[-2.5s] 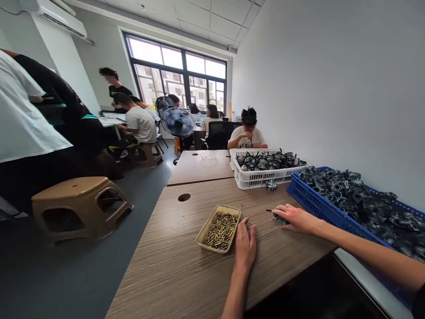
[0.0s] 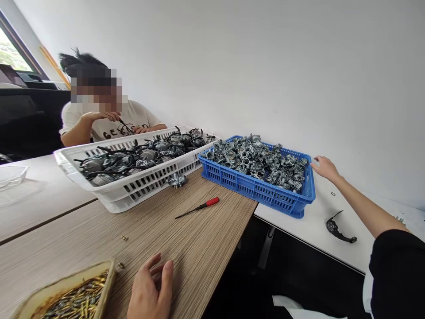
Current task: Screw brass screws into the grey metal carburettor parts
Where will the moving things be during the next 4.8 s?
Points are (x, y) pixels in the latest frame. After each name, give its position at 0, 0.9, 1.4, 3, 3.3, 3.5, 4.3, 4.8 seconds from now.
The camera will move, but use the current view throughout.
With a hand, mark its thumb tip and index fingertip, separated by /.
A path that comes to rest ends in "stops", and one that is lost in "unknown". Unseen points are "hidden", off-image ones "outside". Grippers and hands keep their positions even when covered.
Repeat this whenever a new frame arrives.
right hand: (311, 163)/(313, 159) (289, 160)/(289, 156) unknown

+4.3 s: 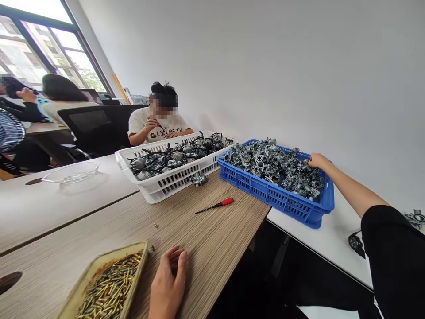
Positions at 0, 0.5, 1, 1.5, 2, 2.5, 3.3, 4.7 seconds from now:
grey metal carburettor part: hidden hidden (310, 160) (261, 186) (202, 249) (199, 242) stops
left hand: (185, 252)/(180, 249) (185, 252)/(180, 248) (185, 251)/(179, 247) (185, 252)/(181, 246) (174, 254)/(175, 250) (171, 255)/(174, 249) (94, 307)/(106, 302) (134, 256)/(126, 265)
right hand: (309, 164)/(309, 161) (308, 162)/(311, 160) (312, 157)/(312, 155) (261, 181)/(264, 181) (202, 240)/(205, 241) (201, 220)/(203, 217) (227, 203)/(226, 200) (228, 204)/(225, 203)

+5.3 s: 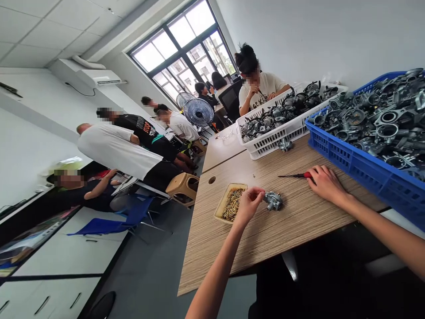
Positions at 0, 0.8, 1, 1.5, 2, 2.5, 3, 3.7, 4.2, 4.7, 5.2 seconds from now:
left hand: (266, 191)/(264, 193) (268, 198)/(270, 198) (271, 196)/(274, 198) (271, 195)/(274, 198) (268, 198)/(271, 201) (269, 200)/(271, 201) (270, 196)/(273, 200) (271, 200)/(273, 200) (272, 198)/(275, 200) (270, 200)/(276, 198) (272, 201)/(272, 199)

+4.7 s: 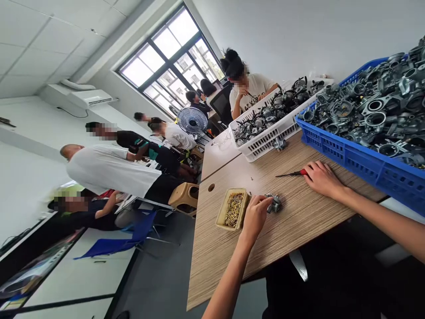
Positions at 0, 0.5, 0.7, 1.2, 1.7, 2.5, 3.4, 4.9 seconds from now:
grey metal carburettor part: (274, 203) (272, 207) (271, 207) (270, 206) (271, 194) (271, 197) stops
red-handled screwdriver: (296, 174) (296, 174) (296, 174) (296, 174) (296, 174) (291, 175) (288, 188) (285, 193)
left hand: (269, 201)/(275, 198) (271, 202)/(271, 200) (271, 208)/(270, 204) (275, 212)/(266, 198) (278, 199)/(269, 192) (272, 198)/(270, 196) (271, 199)/(269, 191) (271, 199)/(269, 192)
right hand: (306, 174)/(305, 173) (306, 174)/(305, 173) (306, 175)/(305, 174) (306, 174)/(305, 173) (305, 174)/(305, 174) (298, 176)/(298, 177) (295, 187)/(294, 190) (289, 193)/(294, 190)

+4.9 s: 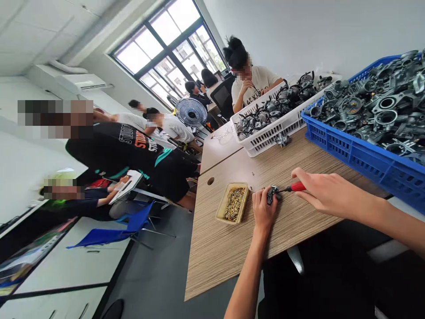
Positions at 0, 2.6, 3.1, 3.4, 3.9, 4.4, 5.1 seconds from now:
grey metal carburettor part: (274, 194) (269, 191) (269, 191) (269, 191) (269, 191) (270, 189) (266, 188)
red-handled screwdriver: (290, 189) (294, 167) (295, 164) (295, 164) (295, 162) (292, 167) (284, 177)
right hand: (294, 188)/(299, 185) (303, 161)/(306, 165) (304, 160)/(307, 164) (304, 160)/(310, 165) (302, 159)/(309, 165) (299, 166)/(301, 165) (288, 174)/(292, 171)

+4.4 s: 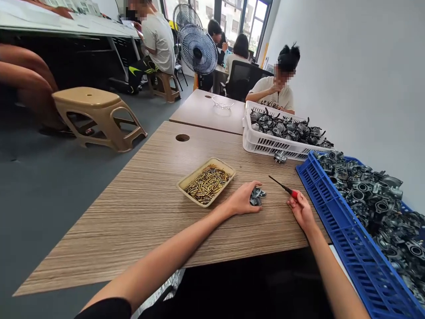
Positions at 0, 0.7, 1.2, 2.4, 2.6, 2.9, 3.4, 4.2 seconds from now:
red-handled screwdriver: (287, 189) (290, 195) (287, 194) stops
left hand: (260, 208)/(262, 187) (256, 201)/(258, 185) (256, 200)/(258, 185) unknown
right hand: (296, 192)/(292, 192) (300, 195)/(296, 193) (297, 196)/(293, 195) (293, 199)/(295, 197) (293, 199)/(296, 200) (293, 199)/(296, 200) (293, 199)/(295, 197) (294, 200)/(294, 197)

